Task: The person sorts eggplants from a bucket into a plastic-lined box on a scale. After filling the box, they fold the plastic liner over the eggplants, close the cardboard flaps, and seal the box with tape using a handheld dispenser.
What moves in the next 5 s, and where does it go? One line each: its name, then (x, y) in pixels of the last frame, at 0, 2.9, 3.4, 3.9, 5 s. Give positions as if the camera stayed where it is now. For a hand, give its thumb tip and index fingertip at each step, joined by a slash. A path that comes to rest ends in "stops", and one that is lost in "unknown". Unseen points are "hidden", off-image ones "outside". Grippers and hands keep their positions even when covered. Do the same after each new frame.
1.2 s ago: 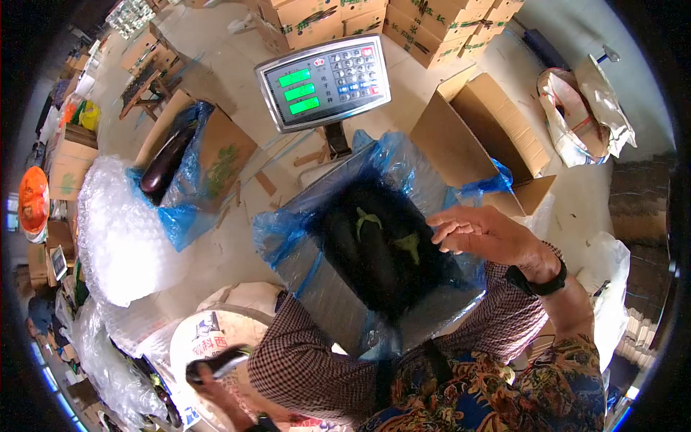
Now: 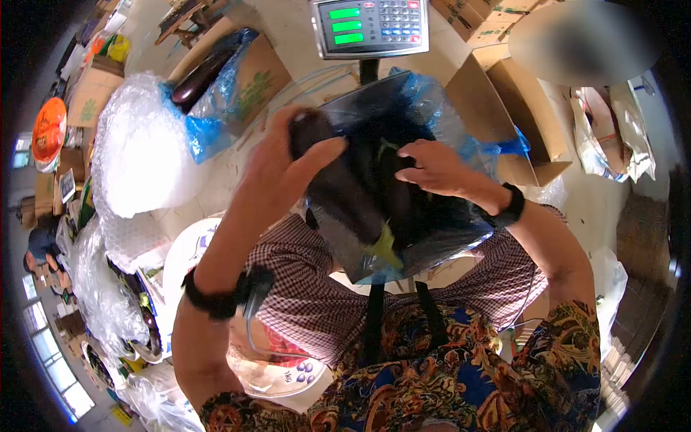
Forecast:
white sack-like bucket of eggplants: (135, 313) (135, 313) (135, 313) (138, 307) (211, 331)
long dark purple eggplant: (340, 184) (365, 155) stops
left hand: (322, 146)/(299, 117) (210, 361)/(205, 332) (176, 320)/(166, 316) (154, 294)/(144, 291) (282, 377)/(280, 377)
right hand: (401, 176)/(405, 152) (474, 290)/(466, 259) (378, 299)/(364, 283) (381, 286)/(376, 274) (375, 295)/(369, 290)

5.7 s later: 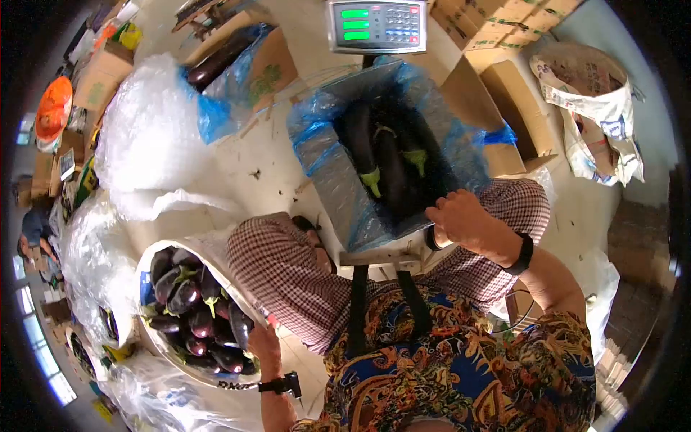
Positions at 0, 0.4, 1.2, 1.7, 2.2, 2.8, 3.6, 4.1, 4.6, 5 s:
cardboard box with blue plastic liner: (387, 157) (410, 171) (393, 168) stops
long dark purple eggplant: (360, 140) (360, 140) (384, 154) (386, 157) (200, 278) (197, 376) (183, 373) (172, 375) stops
thick dark eggplant with curved stem: (242, 326) (242, 326) (242, 326) (242, 326) (242, 326) (242, 326) (242, 326) (250, 343) (213, 355) (243, 349)
left hand: (271, 326)/(260, 328) (285, 357)/(280, 355) (269, 299)/(264, 286) (389, 182)/(357, 138) (211, 287)/(193, 277) (213, 372)/(194, 378) (208, 366)/(189, 367) (258, 359)/(234, 343) (211, 365)/(217, 349) (223, 341)/(206, 329)
right hand: (444, 228)/(439, 215) (429, 258)/(421, 245) (386, 150)/(403, 138) (383, 113)/(380, 101) (379, 179)/(394, 149) (387, 181)/(388, 145) (403, 186)/(403, 154) (396, 191)/(390, 158) (399, 187)/(397, 156) (398, 184)/(394, 153)

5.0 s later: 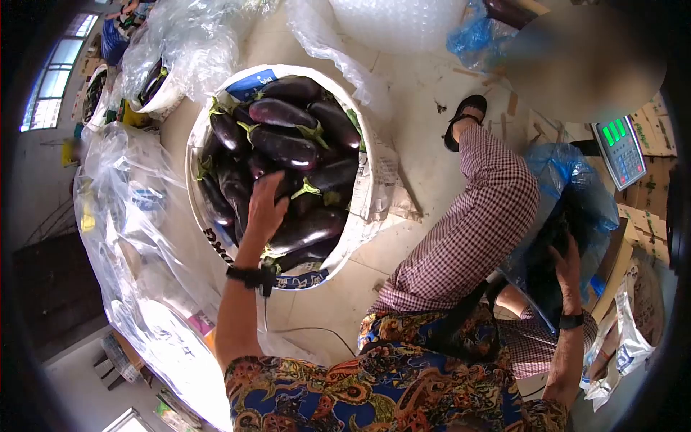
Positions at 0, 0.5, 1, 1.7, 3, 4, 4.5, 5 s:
plump dark eggplant with long stem: (283, 147) (277, 122) (579, 219) (557, 229) (586, 223) (306, 159) (298, 179) (296, 171)
left hand: (289, 204)/(285, 177) (296, 143)/(271, 108) (614, 185)/(605, 175) (577, 230)/(587, 213) (574, 228)/(581, 219) (321, 199)/(281, 144) (285, 202)/(276, 160) (204, 192)/(196, 193)
right hand: (553, 246)/(566, 226) (555, 247)/(567, 233) (592, 265)/(583, 250) (543, 239)/(571, 225) (557, 282)/(553, 276) (524, 295)/(521, 282) (499, 267)/(499, 257) (504, 264)/(503, 256)

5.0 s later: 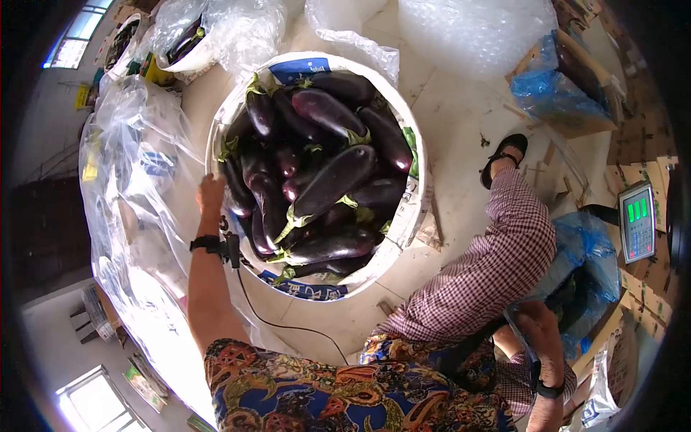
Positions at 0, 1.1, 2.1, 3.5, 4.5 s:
large dark eggplant with green cap: (236, 186) (275, 172) (586, 315) (593, 286) (590, 293)
left hand: (223, 175)/(213, 173) (246, 200)/(286, 163) (566, 333)/(587, 324) (570, 302)/(576, 291) (583, 311)/(564, 293)
right hand: (522, 321)/(522, 312) (512, 333)/(513, 320) (590, 330)/(593, 307) (569, 333)/(571, 320) (571, 343)/(562, 332)

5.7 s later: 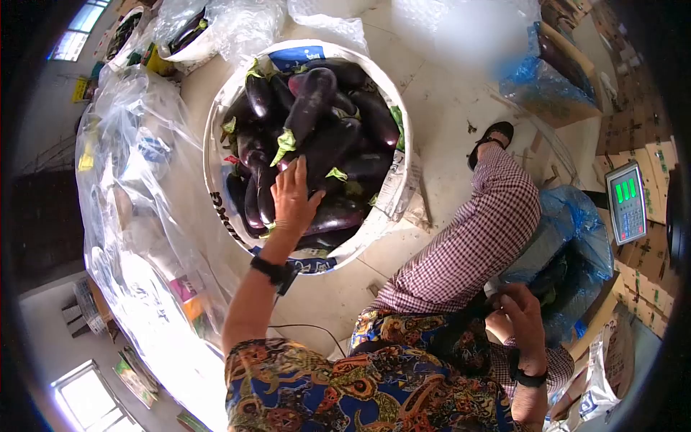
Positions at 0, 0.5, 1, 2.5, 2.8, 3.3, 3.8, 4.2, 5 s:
thick dark eggplant with curved stem: (329, 217) (329, 217) (326, 217) (594, 281) (581, 262) (575, 255) stops
plump dark eggplant with long stem: (326, 151) (279, 95) (244, 115) stops
left hand: (318, 192)/(302, 154) (256, 131)/(245, 102) (320, 236)/(319, 199) (575, 310)/(587, 259) (570, 291)/(580, 261) (559, 277)/(575, 263) (573, 270)/(583, 259) (573, 269)/(581, 261) (563, 269)/(578, 264)
right hand: (506, 300)/(500, 294) (498, 298)/(493, 291) (497, 296)/(492, 287) (585, 303)/(582, 279) (570, 264)/(570, 264) (564, 266)/(563, 268) (588, 296)/(594, 287) (579, 309)/(584, 301) (567, 307)/(567, 299)

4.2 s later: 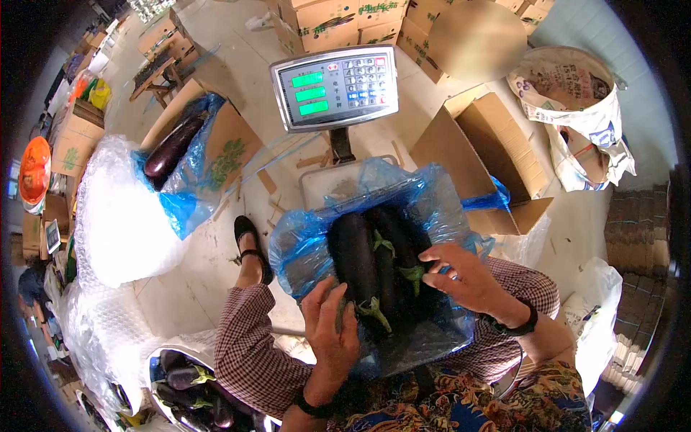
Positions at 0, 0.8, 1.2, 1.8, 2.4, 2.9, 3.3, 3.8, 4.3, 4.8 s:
long dark purple eggplant: outside outside outside outside outside (214, 402) (205, 408) stops
slender dark purple eggplant: (399, 240) (399, 240) (410, 244) (320, 300) (184, 399) (204, 408) (195, 412) (194, 421) stops
left hand: (347, 306)/(342, 287) (342, 318)/(347, 289) (374, 316)/(383, 299) (345, 402)/(326, 400) outside (235, 418)/(213, 418) outside outside outside outside
right hand: (429, 279)/(428, 256) (418, 294)/(416, 275) (414, 298)/(413, 277) (354, 356)/(350, 323) (207, 420)/(193, 410) (212, 419)/(214, 404) (196, 412)/(193, 398) (210, 412)/(211, 397) outside/(223, 428) (211, 426)/(205, 408)

